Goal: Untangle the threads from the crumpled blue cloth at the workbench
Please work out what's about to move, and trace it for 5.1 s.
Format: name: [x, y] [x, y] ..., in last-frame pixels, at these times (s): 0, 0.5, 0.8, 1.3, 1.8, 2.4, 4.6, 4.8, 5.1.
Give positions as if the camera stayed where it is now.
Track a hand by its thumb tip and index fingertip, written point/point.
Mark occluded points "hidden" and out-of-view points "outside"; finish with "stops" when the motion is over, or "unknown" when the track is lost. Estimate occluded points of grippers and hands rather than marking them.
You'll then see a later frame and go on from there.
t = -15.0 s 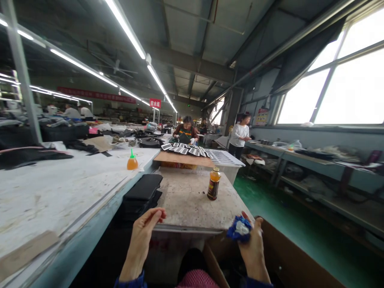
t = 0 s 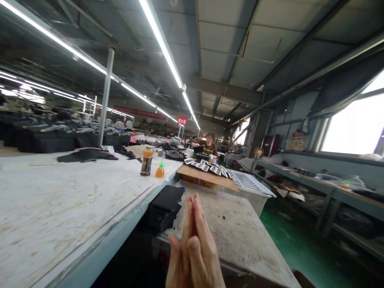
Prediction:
left hand: [167, 231]/[189, 210] [166, 231]/[194, 211] [174, 231]/[193, 209] [163, 226]/[186, 208] [170, 223]/[190, 208] outside/[168, 202] unknown
right hand: [185, 237]/[195, 203] [199, 211]/[191, 226] [206, 202]/[195, 227] [186, 214]/[188, 194] [203, 206]/[200, 214] [176, 261]/[167, 249] [156, 244]/[178, 211] unknown

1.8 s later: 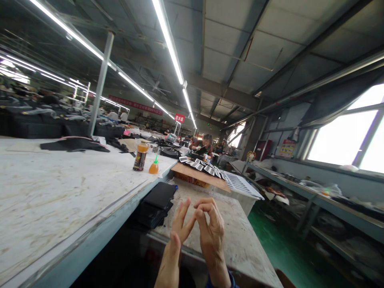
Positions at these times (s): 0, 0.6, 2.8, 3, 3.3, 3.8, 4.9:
left hand: [165, 222]/[188, 206] outside/[163, 199] unknown
right hand: [201, 205]/[197, 213] [171, 262]/[162, 250] [148, 243]/[174, 209] unknown

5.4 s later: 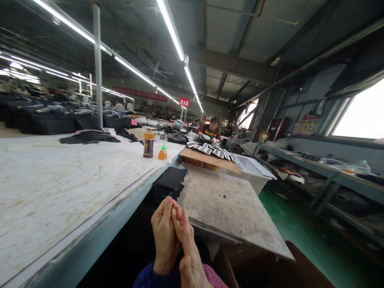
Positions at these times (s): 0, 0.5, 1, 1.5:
left hand: [174, 197]/[176, 210] [193, 205]/[191, 205] unknown
right hand: [181, 260]/[183, 211] [200, 247]/[197, 204] [195, 266]/[195, 213] [231, 234]/[199, 204]

